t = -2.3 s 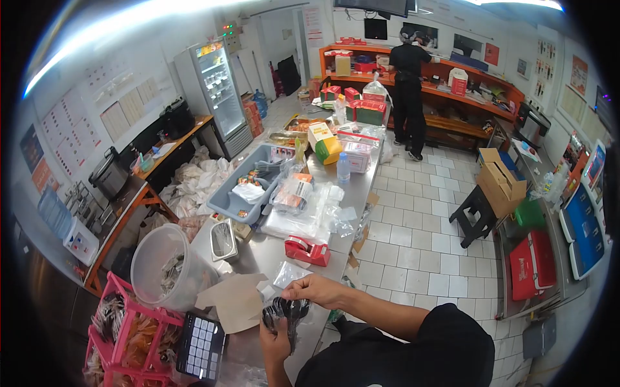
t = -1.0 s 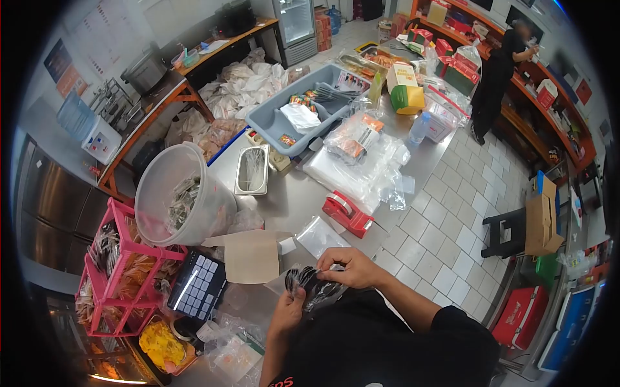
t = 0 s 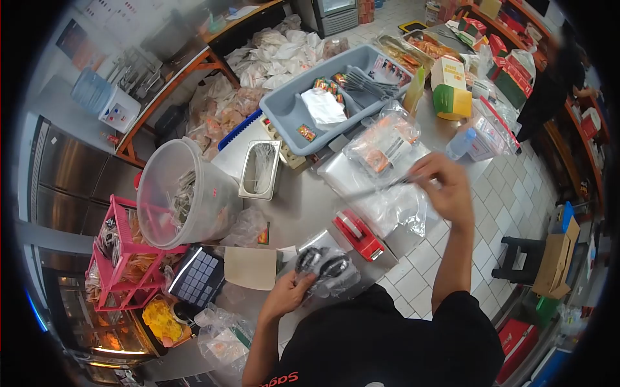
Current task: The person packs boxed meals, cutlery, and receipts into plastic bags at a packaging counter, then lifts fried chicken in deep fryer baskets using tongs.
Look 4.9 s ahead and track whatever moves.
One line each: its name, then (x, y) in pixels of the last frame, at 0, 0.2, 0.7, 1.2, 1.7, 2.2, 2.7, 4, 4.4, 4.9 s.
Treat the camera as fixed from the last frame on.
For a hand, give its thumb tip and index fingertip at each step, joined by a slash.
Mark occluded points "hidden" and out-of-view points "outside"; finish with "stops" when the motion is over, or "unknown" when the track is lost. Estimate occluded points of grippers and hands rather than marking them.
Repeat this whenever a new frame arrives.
bundle of wrapped black spoons: (324, 269) (301, 198) (294, 123) stops
single wrapped black spoon: (392, 184) (409, 147) (363, 216) (232, 356) (207, 370) (201, 382) (215, 347) hidden hidden hidden
clear plastic bag: (224, 338) (224, 338) (224, 338) (224, 338) (205, 347) (200, 360) (215, 353) (196, 356) (226, 329) (232, 325)
white and orange meal box: (230, 344) (230, 344) (230, 344) (230, 344) (230, 344) (230, 344) (230, 344) (194, 377) (222, 345) (225, 340)
left hand: (314, 273)/(313, 283) (299, 203)/(301, 209) (328, 225)/(328, 216) (198, 360)/(178, 353) (191, 375)/(190, 377) outside/(173, 380) outside/(170, 377) (172, 386)/(155, 356) (221, 370)/(190, 343) (223, 347)/(214, 339)
right hand: (411, 183)/(413, 178) (426, 156)/(427, 145) (363, 219)/(364, 201) (225, 356)/(223, 345) (210, 373)/(200, 367) (200, 379)/(193, 377) (216, 350)/(206, 340) (203, 380)/(203, 372) (260, 354)/(235, 317) (234, 351)/(220, 331)

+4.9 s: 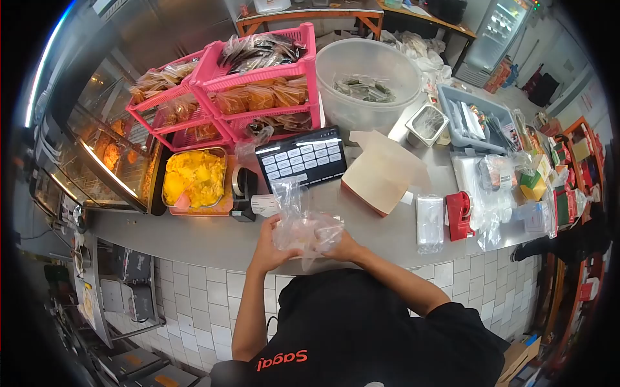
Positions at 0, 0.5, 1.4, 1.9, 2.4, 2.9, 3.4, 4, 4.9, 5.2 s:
clear plastic bag: (305, 227) (316, 225) (314, 246) (354, 195) (383, 221) (343, 231) (333, 231) (336, 233) (341, 239) (327, 224)
white and orange meal box: (308, 235) (312, 237) (328, 236) (352, 232) (396, 219) (341, 249) (332, 247) (332, 248) (341, 248) (336, 244)
thin zip tie: hidden hidden hidden hidden hidden hidden (445, 118) (357, 247) (342, 241) (338, 240)
left hand: (298, 242)/(292, 226) (306, 247)/(298, 229) (320, 238)/(319, 224) (370, 212)/(377, 219) (386, 204)/(395, 178) (333, 246)/(331, 235) (328, 247)/(327, 239) (334, 239)/(333, 230) (330, 248)/(327, 240) (329, 238)/(325, 236)
right hand: (309, 253)/(305, 223) (306, 241)/(301, 222) (304, 245)/(305, 223) (363, 264)/(347, 254) (400, 260)/(418, 213) (429, 127)/(427, 128) (445, 118)/(444, 118) (365, 249)/(364, 249) (337, 251)/(340, 246) (338, 241)/(342, 236)

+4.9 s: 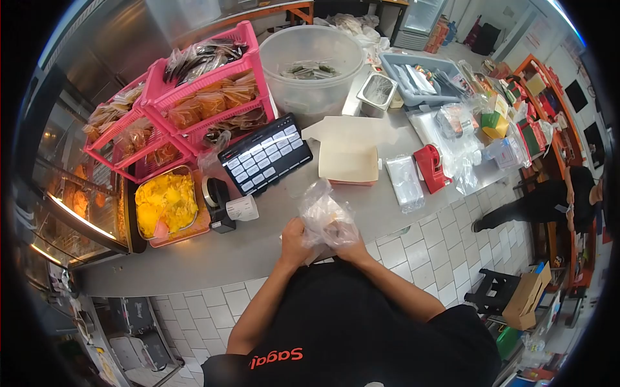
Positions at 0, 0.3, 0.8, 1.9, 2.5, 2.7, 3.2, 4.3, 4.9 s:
clear plastic bag: (325, 218) (305, 209) (309, 207) (309, 209) (309, 211) (312, 210) (307, 212) (305, 204) (305, 204)
white and orange meal box: (327, 228) (321, 227) (323, 220) (327, 223) (326, 222) (326, 223) (321, 225) (313, 222) (318, 219)
paper receipt: (242, 208) (242, 208) (242, 208) (242, 208) (242, 208) (242, 208) (242, 208) (252, 213) (262, 245)
left hand: (317, 230)/(312, 223) (313, 221)/(309, 221) (315, 221)/(309, 213) (320, 222)/(313, 215) (318, 223)/(313, 219) (319, 224)/(315, 217) (316, 221)/(312, 212) (260, 219)/(253, 209) (269, 241)/(237, 207)
right hand: (325, 230)/(327, 225) (323, 221)/(326, 216) (323, 225)/(322, 221) (324, 225)/(325, 226) (322, 227)/(322, 230) (324, 225)/(322, 227) (331, 219)/(329, 220) (324, 241)/(326, 219) (283, 243)/(287, 236)

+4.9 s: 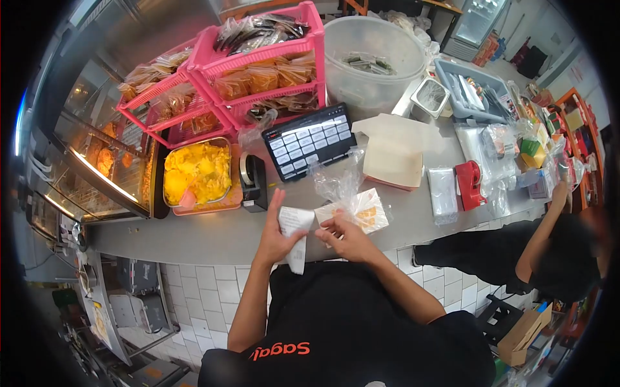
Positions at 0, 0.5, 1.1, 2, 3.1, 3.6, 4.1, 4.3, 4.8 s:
clear plastic bag: (346, 195) (346, 195) (365, 214) (334, 214) (341, 206) stops
white and orange meal box: (355, 215) (355, 215) (355, 224) (334, 223) (347, 219) stops
paper receipt: (295, 233) (273, 251) (269, 243) (256, 243) (234, 241) (248, 267) (261, 266) (313, 273) (365, 236)
strip of clear tape: hidden hidden hidden hidden (242, 248) (254, 263) (263, 264) (315, 266) (356, 222)
left hand: (304, 231)/(278, 191) (275, 249)/(274, 228) (267, 239)/(269, 231) (254, 241)/(261, 231) (232, 238)/(249, 229) (244, 233)/(256, 230) (252, 232)/(256, 234) (274, 248)/(277, 246) (320, 241)/(323, 243)
right hand: (319, 235)/(322, 228) (297, 226)/(312, 215) (386, 200)/(383, 192) (347, 181)/(352, 177) (241, 274)/(248, 277) (258, 299)/(267, 302) (284, 296)/(291, 297) (352, 284)/(357, 282) (389, 206)/(390, 205)

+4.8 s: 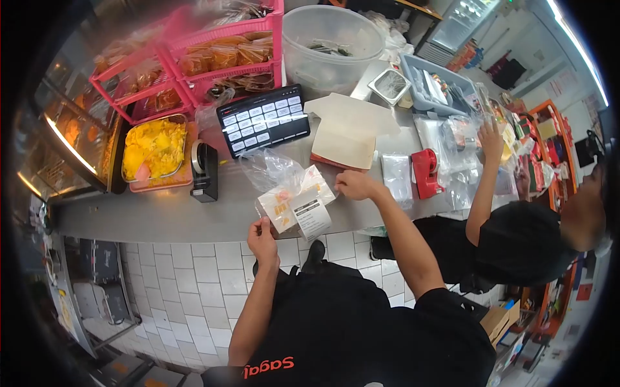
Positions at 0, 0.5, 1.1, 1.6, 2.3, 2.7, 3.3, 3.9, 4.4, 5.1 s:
clear plastic bag: (285, 186) (285, 186) (285, 186) (285, 186) (285, 186) (285, 186) (304, 184) (342, 235) (389, 209) (372, 182)
white and orange meal box: (294, 197) (294, 197) (294, 197) (294, 197) (294, 197) (294, 197) (307, 202) (332, 247) (377, 214) (363, 185)
paper receipt: (311, 215) (303, 212) (301, 212) (301, 212) (308, 227) (309, 232) (316, 232) (320, 261) (377, 203) hidden
strip of clear tape: hidden hidden (197, 188) (205, 212) (312, 275) (312, 269) (321, 262) (354, 263) hidden hidden
left hand: (265, 218)/(268, 221) (260, 200)/(258, 203) (209, 205)/(209, 203) (175, 203)/(175, 202) (305, 243)/(311, 245) (305, 247)/(313, 247) (314, 181)/(303, 180) (361, 224)/(357, 236) (392, 224)/(390, 208) unknown
right hand: (338, 187)/(339, 186) (331, 194)/(333, 194) (201, 185)/(206, 189) (205, 216)/(208, 220) (316, 277)/(312, 281) (315, 268)/(312, 274) (322, 265)/(320, 265) (357, 260)/(354, 256) (404, 234)/(391, 228) (316, 249)/(314, 255)

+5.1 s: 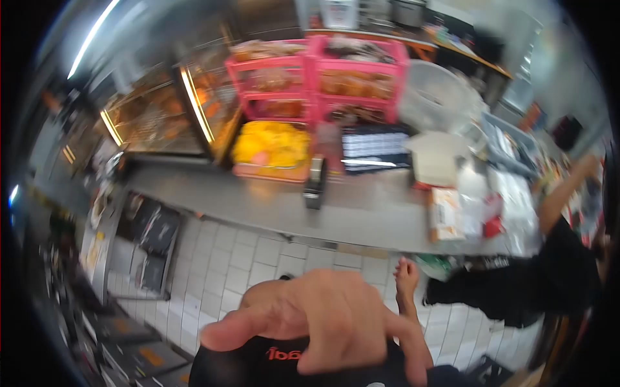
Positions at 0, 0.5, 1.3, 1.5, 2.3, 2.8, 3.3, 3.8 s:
left hand: (211, 329)/(306, 370) (51, 274)/(65, 289) (51, 179)/(56, 177) (58, 159)/(61, 157) (60, 151)/(65, 152) (63, 141)/(67, 142) (68, 137)/(71, 130) (71, 136)/(74, 133)
right hand: (402, 258)/(398, 265) (213, 227)/(218, 230) (144, 177)/(148, 179) (145, 166)/(149, 168) (150, 156)/(154, 158) (140, 155)/(144, 156) (142, 155)/(147, 157) (144, 150)/(148, 152)

